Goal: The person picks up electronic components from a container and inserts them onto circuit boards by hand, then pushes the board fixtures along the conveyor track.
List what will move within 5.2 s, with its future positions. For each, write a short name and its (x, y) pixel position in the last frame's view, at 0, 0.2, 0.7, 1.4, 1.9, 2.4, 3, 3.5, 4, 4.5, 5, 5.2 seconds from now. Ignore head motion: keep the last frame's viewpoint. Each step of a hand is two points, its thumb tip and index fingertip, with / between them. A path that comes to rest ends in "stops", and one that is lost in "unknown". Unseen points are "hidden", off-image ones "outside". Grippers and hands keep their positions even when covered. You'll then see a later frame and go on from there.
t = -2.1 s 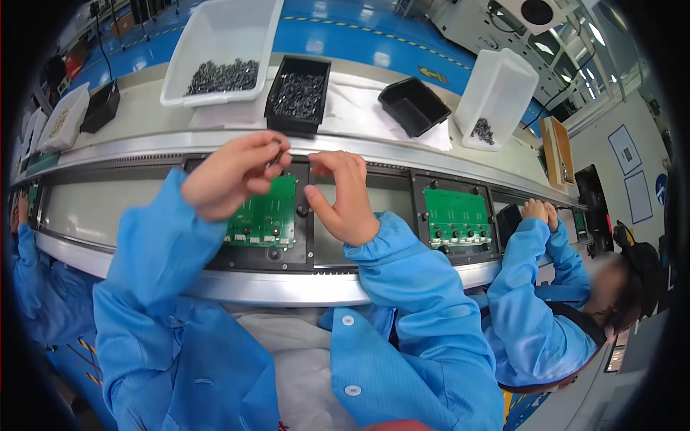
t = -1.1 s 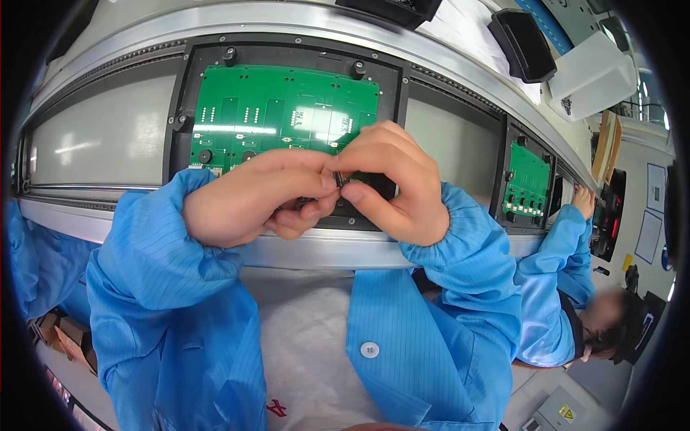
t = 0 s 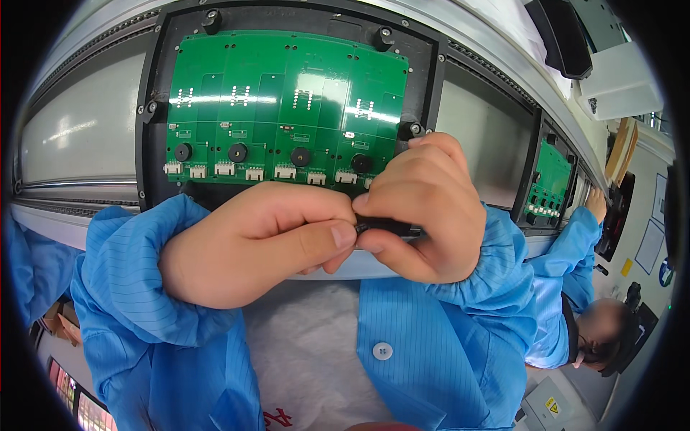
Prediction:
handful of small black capacitors: hidden hidden hidden (308, 248) (305, 248) (303, 248) (291, 257) (289, 255) (278, 240) (264, 198) (253, 195) (250, 203)
small black capacitor: (360, 225) (359, 220) (382, 143) (362, 145) (361, 145) (363, 143) (363, 145) (364, 149) (359, 141) (353, 141) (344, 141) (344, 141)
small black capacitor: hidden hidden hidden hidden hidden hidden hidden hidden hidden (311, 160) (305, 208) (299, 213)
left hand: (348, 235)/(338, 271) (346, 223)/(339, 262) (347, 243)/(341, 270) (334, 269)/(339, 278) (325, 271)/(333, 278) (326, 271)/(333, 276) (323, 280)/(328, 283) (319, 279)/(326, 284) (284, 196)/(324, 237) (227, 110)/(330, 143) (282, 209)/(314, 190) (294, 233)/(285, 214)
right hand: (351, 233)/(358, 213) (362, 230)/(362, 213) (396, 158)/(394, 143) (378, 154)/(381, 142) (382, 151)/(382, 143) (383, 148)/(386, 141) (390, 148)/(388, 141) (392, 152)/(392, 147) (382, 151)/(382, 136) (330, 190)/(333, 161) (317, 212)/(316, 198) (312, 222)/(311, 210)

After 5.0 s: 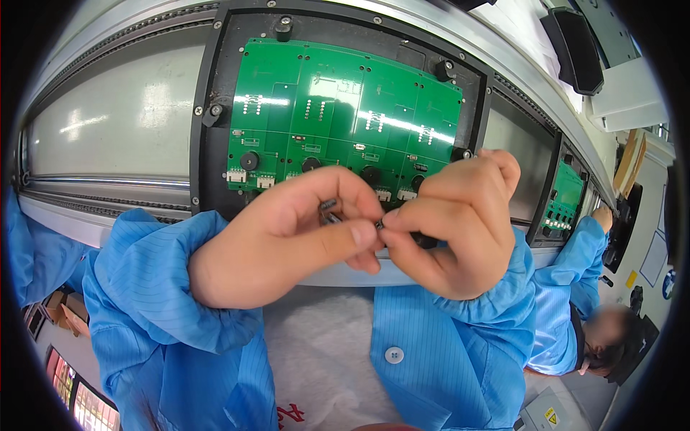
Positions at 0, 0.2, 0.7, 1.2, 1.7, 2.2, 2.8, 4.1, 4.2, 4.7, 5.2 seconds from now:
handful of small black capacitors: (330, 211) (325, 219) (319, 224) (327, 249) (324, 246) (321, 235) (306, 211) (311, 254) (311, 253) (308, 249) (304, 245)
small black capacitor: (379, 225) (373, 230) (382, 226) (373, 156) (374, 155) (373, 153) hidden hidden hidden hidden hidden
small black capacitor: hidden hidden hidden hidden hidden hidden (337, 208) (324, 143) stops
left hand: (368, 228)/(385, 208) (371, 248)/(361, 230) (363, 245)/(365, 239) (361, 265)/(373, 269) (357, 268)/(370, 268) (353, 236)/(374, 258) (264, 126)/(371, 157) (342, 276)/(358, 272) (342, 276)/(357, 272) (340, 269)/(357, 271) (332, 256)/(358, 263)
right hand: (385, 228)/(391, 217) (381, 238)/(387, 227) (392, 232)/(392, 218) (392, 160)/(393, 158) (396, 161)/(397, 157) (396, 156)/(389, 149) (348, 219)/(349, 196) (345, 151)/(339, 145) (345, 147)/(341, 142) (351, 146)/(342, 139) (355, 145)/(345, 136)

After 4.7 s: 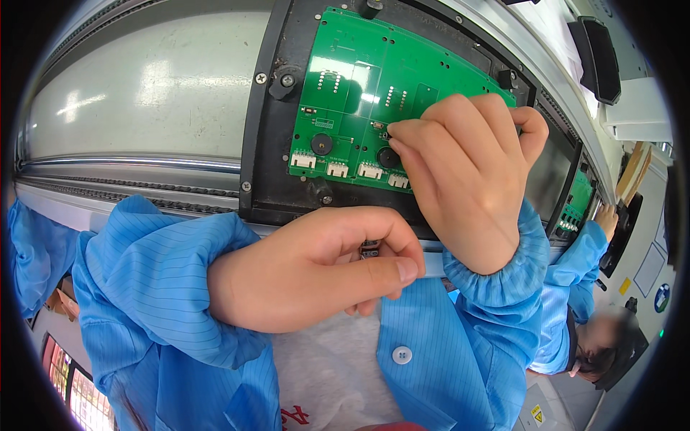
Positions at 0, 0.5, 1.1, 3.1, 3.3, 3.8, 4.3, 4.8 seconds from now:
handful of small black capacitors: (370, 249) (366, 244) (333, 189) (343, 229) (342, 229) (336, 223) (323, 207) (306, 186)
small black capacitor: (386, 135) (389, 136) (389, 201) (399, 138) (398, 137) (396, 133) stops
left hand: (407, 271)/(418, 271) (403, 259)/(418, 264) (376, 200)/(384, 202) (383, 243)/(394, 252) (382, 240)/(395, 251) (373, 232)/(387, 245) (367, 207)/(387, 227) (245, 82)/(383, 130)
right hand: (411, 142)/(408, 135) (416, 141)/(411, 132) (406, 208)/(406, 187) (421, 146)/(420, 140) (420, 144)/(422, 140) (421, 139)/(424, 135) (428, 144)/(424, 134) (345, 211)/(350, 186)

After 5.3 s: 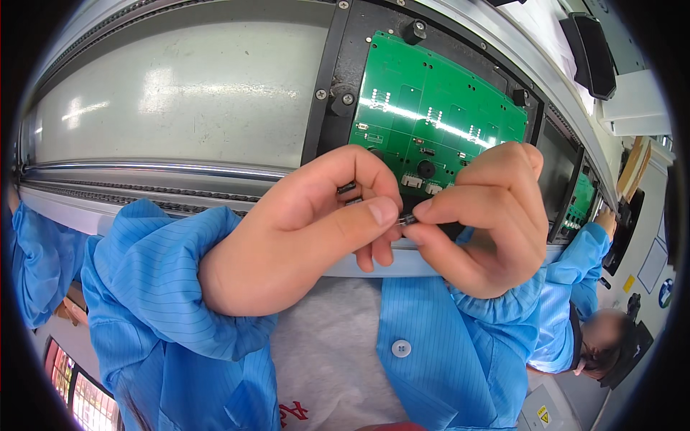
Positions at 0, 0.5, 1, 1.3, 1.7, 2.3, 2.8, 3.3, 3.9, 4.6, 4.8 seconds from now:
black fixture with green circuit board: (442, 113) (442, 113) (442, 113) (442, 113) (442, 113) (442, 113) (442, 113) (442, 113) (442, 113) (465, 192) (455, 198)
small black capacitor: (406, 220) (409, 224) (383, 140) (383, 139) (385, 138) (383, 136) (389, 142) (391, 136) (391, 136) hidden hidden
left hand: (391, 203)/(401, 205) (392, 208)/(401, 228) (397, 213)/(398, 255) (397, 215)/(396, 256) (393, 204)/(394, 259) (376, 193)/(387, 256) (381, 198)/(384, 262) (311, 73)/(330, 141) (102, 106)/(114, 70) (73, 149)/(72, 134) (82, 152)/(78, 140)
right hand: (403, 234)/(423, 214) (413, 225)/(424, 204) (407, 147)/(402, 140) (407, 147)/(402, 141) (409, 141)/(407, 134) (405, 139)/(403, 127) (427, 167)/(409, 150) (439, 172)/(412, 157) (323, 214)/(311, 196) (315, 194)/(314, 177) (321, 187)/(318, 171)

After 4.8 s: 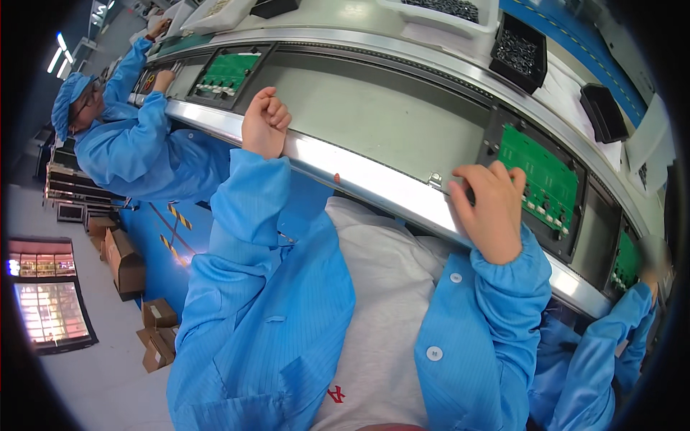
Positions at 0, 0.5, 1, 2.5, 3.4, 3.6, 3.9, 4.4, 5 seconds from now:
black fixture with green circuit board: (536, 181) (550, 184) (529, 188) stops
black fixture with green circuit board: (227, 73) (227, 73) (191, 71) (363, 118) stops
left hand: (268, 98)/(271, 89) (208, 94)/(212, 92) (205, 89)/(200, 95) (446, 54)/(436, 53) (435, 42)/(431, 39) (436, 41)/(432, 38) (443, 34)/(439, 33) (432, 40)/(429, 40) (394, 50)/(400, 54)
right hand: (457, 188)/(458, 176) (502, 189)/(502, 185) (488, 190)/(486, 184) (484, 157)/(488, 152) (508, 147)/(514, 137) (503, 143)/(509, 132) (490, 134)/(497, 119) (472, 92)/(480, 77) (408, 103)/(416, 83)

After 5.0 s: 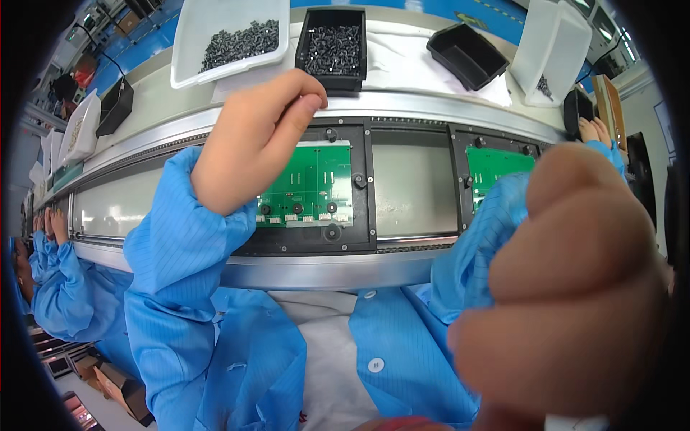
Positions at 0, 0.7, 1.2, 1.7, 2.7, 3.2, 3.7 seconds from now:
small black capacitor: hidden hidden hidden hidden (311, 188) (315, 192) (353, 198)
left hand: (308, 107)/(317, 108) (299, 105)/(315, 112) (295, 117)/(309, 124) unknown
right hand: (376, 233)/(375, 193) (397, 181)/(388, 123) (419, 152)/(413, 99) (426, 163)/(423, 109) (320, 200)/(310, 187) (330, 200)/(319, 189) (369, 197)/(363, 194)

